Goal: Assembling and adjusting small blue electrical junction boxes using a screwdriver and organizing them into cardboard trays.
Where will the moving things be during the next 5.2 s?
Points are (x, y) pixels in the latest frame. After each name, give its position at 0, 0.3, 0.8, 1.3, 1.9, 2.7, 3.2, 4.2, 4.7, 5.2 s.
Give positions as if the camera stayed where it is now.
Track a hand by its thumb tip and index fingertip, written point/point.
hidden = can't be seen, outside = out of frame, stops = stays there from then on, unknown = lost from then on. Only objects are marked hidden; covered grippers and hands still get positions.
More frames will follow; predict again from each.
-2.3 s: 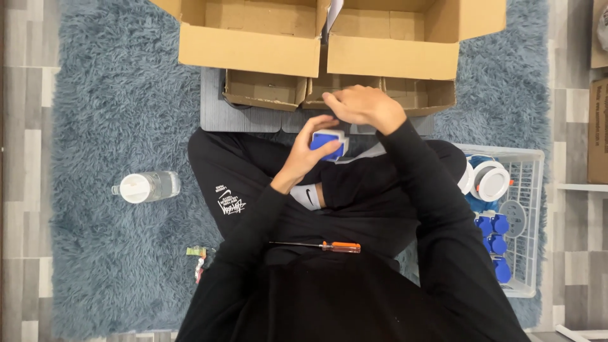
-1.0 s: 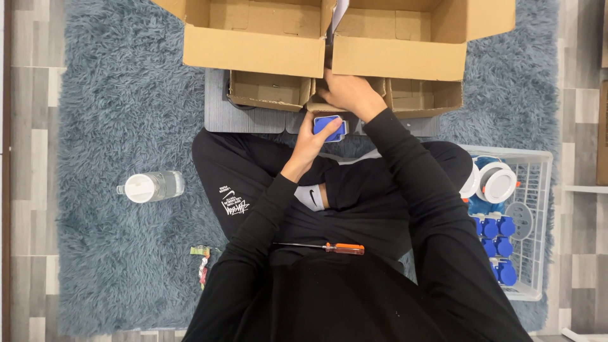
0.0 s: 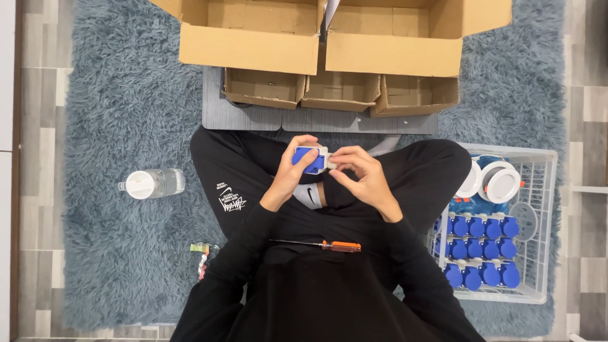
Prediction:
blue and white junction box: (310, 160) (309, 164) (313, 167) (324, 173) (330, 182) (327, 131) (331, 118) (327, 111) (332, 103) (332, 103)
orange-handled screwdriver: (328, 245) (328, 245) (328, 245) (328, 245) (328, 245) (328, 242) (350, 202) (294, 70) (373, 97) (374, 132)
small metal screw: hidden hidden hidden hidden hidden hidden hidden hidden (288, 115) (291, 136)
left hand: (317, 151)/(317, 139) (319, 155)/(317, 144) (323, 159)/(321, 147) (340, 177)/(328, 156) (346, 195)/(334, 167) (338, 146)/(328, 114) (340, 135)/(326, 105) (332, 136)/(328, 116) (304, 148)/(300, 128) (293, 139)/(295, 128)
right hand: (331, 171)/(330, 158) (333, 172)/(331, 163) (336, 172)/(335, 166) (339, 172)/(340, 164) (341, 174)/(340, 171) (342, 250)/(335, 238) (372, 212)/(373, 200) (313, 95)/(317, 74) (416, 105)/(427, 95) (417, 139)/(427, 126)

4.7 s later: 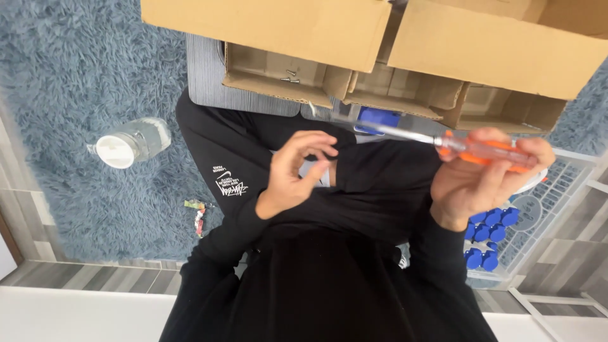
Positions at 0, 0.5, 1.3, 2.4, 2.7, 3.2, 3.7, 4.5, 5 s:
blue and white junction box: (377, 121) (377, 121) (377, 121) (377, 106) (380, 113) (381, 110) stops
orange-handled screwdriver: (451, 144) (439, 204) (454, 273) (506, 196) (504, 207) (482, 165) (477, 191) (479, 204) (471, 164)
small metal screw: (313, 109) (315, 155) (334, 198) (405, 142) (407, 154) (403, 138) hidden hidden hidden
left hand: (328, 164)/(328, 138) (317, 158)/(323, 143) (333, 190)/(338, 187) (384, 116)/(379, 102) (385, 118)/(382, 108) (385, 117)/(383, 106) stops
right hand: (504, 160)/(526, 147) (482, 196)/(502, 179) (478, 235)/(506, 220) (518, 112)/(555, 115) (504, 115)/(584, 108) (452, 58)/(558, 35) (457, 101)/(523, 52) (466, 109)/(510, 62) (422, 55)/(519, 22)

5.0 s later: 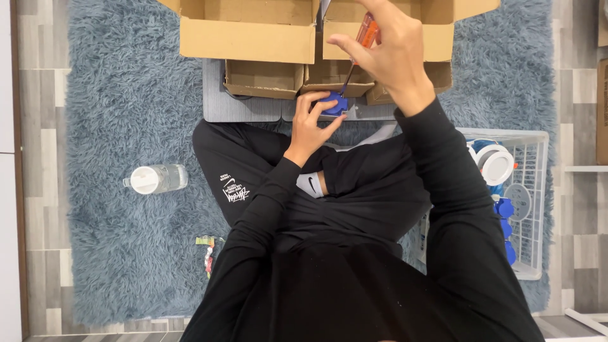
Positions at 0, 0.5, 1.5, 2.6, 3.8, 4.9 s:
blue and white junction box: (333, 105) (333, 105) (332, 106) (331, 108) (332, 111) (332, 127)
orange-handled screwdriver: (357, 55) (356, 60) (355, 60) (356, 62) (358, 69) (384, 110)
left hand: (341, 116)/(335, 104) (341, 116)/(334, 104) (341, 116)/(333, 104) (340, 119)/(333, 107) (341, 122)/(334, 110) (344, 146)/(338, 131)
right hand: (329, 37)/outside (351, 56)/(351, 7) (347, 52)/(351, 13) (338, 51)/(348, 12) (346, 60)/(355, 20) (433, 106)/(420, 87)

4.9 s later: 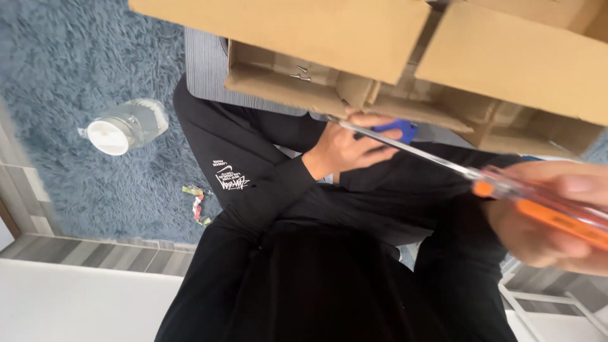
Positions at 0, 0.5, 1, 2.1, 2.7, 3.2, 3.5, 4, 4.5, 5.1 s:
blue and white junction box: (393, 131) (385, 135) (418, 126) (418, 126) (418, 126) (418, 126) (421, 108) (415, 102) stops
orange-handled screwdriver: (489, 183) (400, 113) (507, 186) (467, 221) (462, 212) (541, 239) (542, 225) (511, 201) (511, 175) (501, 202)
small metal screw: hidden (305, 66) (356, 109) (361, 155) (360, 152) (434, 201) (439, 175) (432, 159) (427, 144) hidden
left hand: (394, 142)/(397, 129) (400, 143)/(406, 136) (405, 160)/(402, 136) (359, 170)/(366, 160) (354, 158)/(363, 151) (399, 160)/(410, 142) (414, 128)/(425, 105) (421, 114)/(428, 103) stops
right hand: (573, 245)/(574, 199) (433, 160)/(498, 143) (564, 223)/outside (504, 246)/(548, 241) (493, 231)/(549, 233) (580, 231)/outside (568, 208)/outside (521, 182)/outside (499, 135)/outside (495, 193)/(578, 189)

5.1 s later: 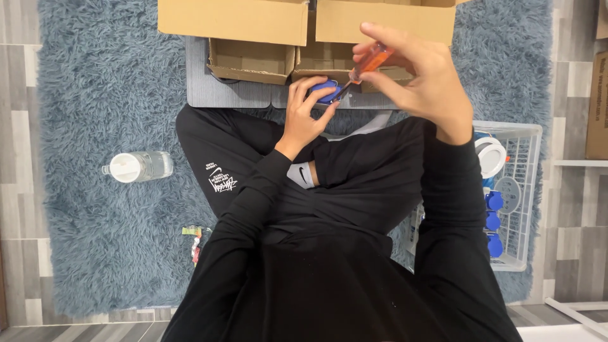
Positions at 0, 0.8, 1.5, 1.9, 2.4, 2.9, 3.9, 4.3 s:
right hand: (362, 81)/(363, 28) (372, 75)/(367, 8) (334, 65)/(351, 18) (353, 84)/(346, 31) (335, 64)/(349, 23) (338, 75)/(361, 62) (341, 74)/(356, 41) (360, 90)/(348, 27)

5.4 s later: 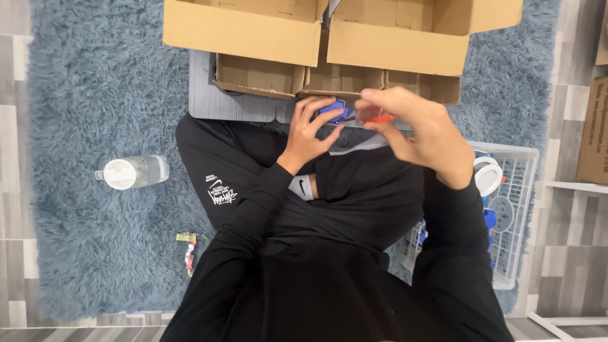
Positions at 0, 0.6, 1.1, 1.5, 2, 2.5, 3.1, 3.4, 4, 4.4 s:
blue and white junction box: (333, 112) (332, 112) (332, 119) (332, 121) (340, 94) stops
orange-handled screwdriver: (366, 116) (377, 114) (318, 74) (314, 72) (397, 98) (401, 137) (401, 150) (400, 152) (407, 144) (360, 127)
small metal screw: hidden hidden hidden (256, 71) (287, 86) (306, 131) (309, 142) (306, 144) (319, 149) hidden
left hand: (344, 124)/(344, 109) (342, 123)/(343, 112) (342, 131)/(344, 116) (346, 134)/(348, 121) (342, 138)/(327, 105) (304, 140)/(307, 123) (306, 146)/(305, 141) (305, 147)/(306, 141) (319, 151)/(317, 150) (359, 140)/(364, 115)
right hand: (368, 122)/(362, 90) (390, 113)/(421, 86) (338, 83)/(354, 57) (336, 81)/(353, 52) (432, 99)/(466, 79) (436, 139)/(462, 122) (438, 153)/(463, 137) (433, 156)/(461, 137) (433, 145)/(472, 120) (340, 131)/(364, 99)

